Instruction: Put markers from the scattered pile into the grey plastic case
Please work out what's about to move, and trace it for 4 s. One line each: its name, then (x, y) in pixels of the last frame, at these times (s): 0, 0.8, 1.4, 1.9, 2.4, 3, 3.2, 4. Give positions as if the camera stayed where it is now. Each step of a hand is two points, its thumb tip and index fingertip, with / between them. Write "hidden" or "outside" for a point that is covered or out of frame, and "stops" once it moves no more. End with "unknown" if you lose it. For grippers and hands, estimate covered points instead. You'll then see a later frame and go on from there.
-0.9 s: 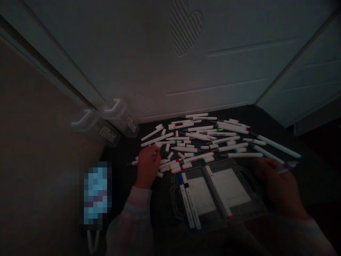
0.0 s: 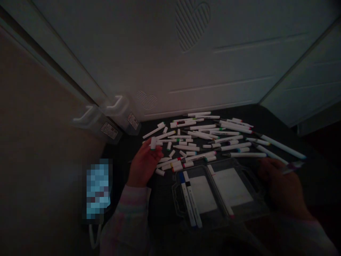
white cap with green end: (153, 144) (150, 147) (149, 146) (150, 145) (152, 143) (162, 148) stops
left hand: (150, 146)/(153, 141) (148, 149)/(151, 144) (148, 150)/(151, 144) (149, 148)/(151, 143) (153, 147)/(154, 144) (164, 151)/(163, 146) (165, 152)/(163, 147) (161, 152)/(163, 145)

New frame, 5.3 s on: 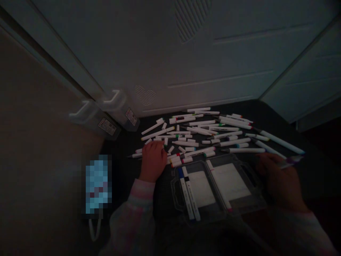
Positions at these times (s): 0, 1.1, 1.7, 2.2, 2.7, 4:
white cap with dark purple end: (160, 168) (160, 168) (156, 168) (154, 170) (150, 168) (153, 171)
left hand: (163, 150)/(165, 143) (165, 172)/(152, 167) (158, 171)/(152, 170) (155, 172)/(152, 171) (155, 173)/(147, 166) (151, 170)/(152, 164)

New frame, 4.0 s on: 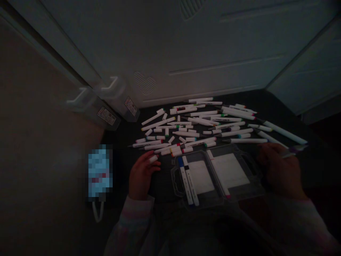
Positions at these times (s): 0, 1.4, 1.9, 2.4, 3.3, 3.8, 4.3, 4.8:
white cap with dark purple end: (153, 159) (155, 158) (167, 152) (165, 153) (162, 154) (162, 154) (162, 154) hidden
left hand: (151, 159)/(152, 153) (159, 159)/(155, 151) (164, 158)/(165, 150) (165, 157)/(170, 153) (150, 161)/(150, 153) (153, 159)/(152, 153) (160, 161)/(161, 153) (175, 147)/(175, 145)

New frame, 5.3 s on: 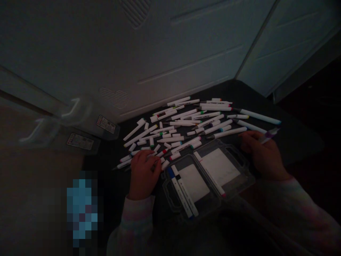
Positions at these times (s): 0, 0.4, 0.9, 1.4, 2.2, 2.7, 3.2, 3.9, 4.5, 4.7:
left hand: (159, 160)/(160, 159) (157, 160)/(158, 158) (156, 158)/(156, 157) (155, 158)/(155, 156) (155, 158)/(154, 156) (154, 157)/(153, 156) (155, 157)/(154, 156) (170, 131)/(170, 124) (176, 132)/(173, 129) (176, 127)/(174, 123)

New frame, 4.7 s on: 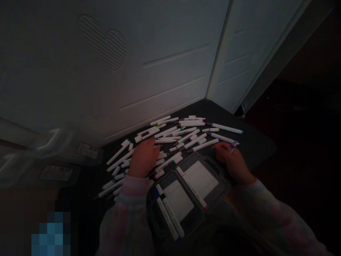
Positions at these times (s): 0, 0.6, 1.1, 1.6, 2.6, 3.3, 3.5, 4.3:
white marker with purple band: (233, 148) (233, 148) (233, 148) (235, 147) (234, 147) (234, 148) (233, 147) (230, 123)
white marker with yellow ends: (121, 160) (121, 160) (131, 152) (132, 152) (95, 145) (129, 149) (130, 153) (120, 158)
left hand: (159, 146)/(157, 142) (165, 150)/(162, 144) (129, 144)/(130, 140) (132, 155)/(135, 151) (98, 140)/(96, 133) (128, 156)/(133, 147) (130, 156)/(134, 151) (156, 147)/(156, 144)
right hand: (215, 147)/(213, 150) (216, 147)/(214, 149) (216, 147)/(215, 149) (216, 146)/(216, 149) (216, 147)/(215, 151) (215, 147)/(215, 150) (216, 146)/(215, 150) (213, 122)/(210, 127)

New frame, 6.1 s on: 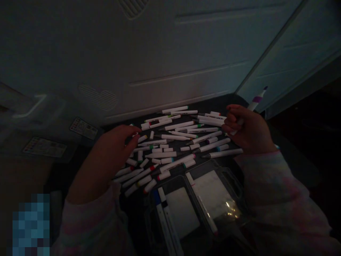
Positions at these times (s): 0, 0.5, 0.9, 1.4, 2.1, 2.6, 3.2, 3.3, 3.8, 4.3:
white marker with purple band: (249, 110) (243, 111) (243, 111) (236, 111) (199, 133) (199, 138) (202, 128) (198, 133) (190, 141) (189, 141)
white cap with light purple end: hidden hidden hidden (181, 141) (164, 128) (160, 127) (159, 126) (158, 125) (162, 130) (172, 134)
left hand: (138, 135)/(140, 132) (158, 147)/(162, 148) (165, 146)/(166, 149) (182, 146)/(180, 141) (164, 128)/(163, 125) (156, 125)/(157, 127) (155, 127)/(157, 122) (154, 128)/(156, 122) (158, 129)/(161, 126) (168, 134)/(171, 129)
right hand: (230, 111)/(231, 109) (225, 114)/(225, 112) (225, 113)/(225, 112) (216, 117)/(216, 115) (196, 138)/(186, 136) (192, 143)/(186, 134) (199, 134)/(191, 127) (195, 140)/(187, 133) (189, 145)/(180, 143) (188, 145)/(180, 144)

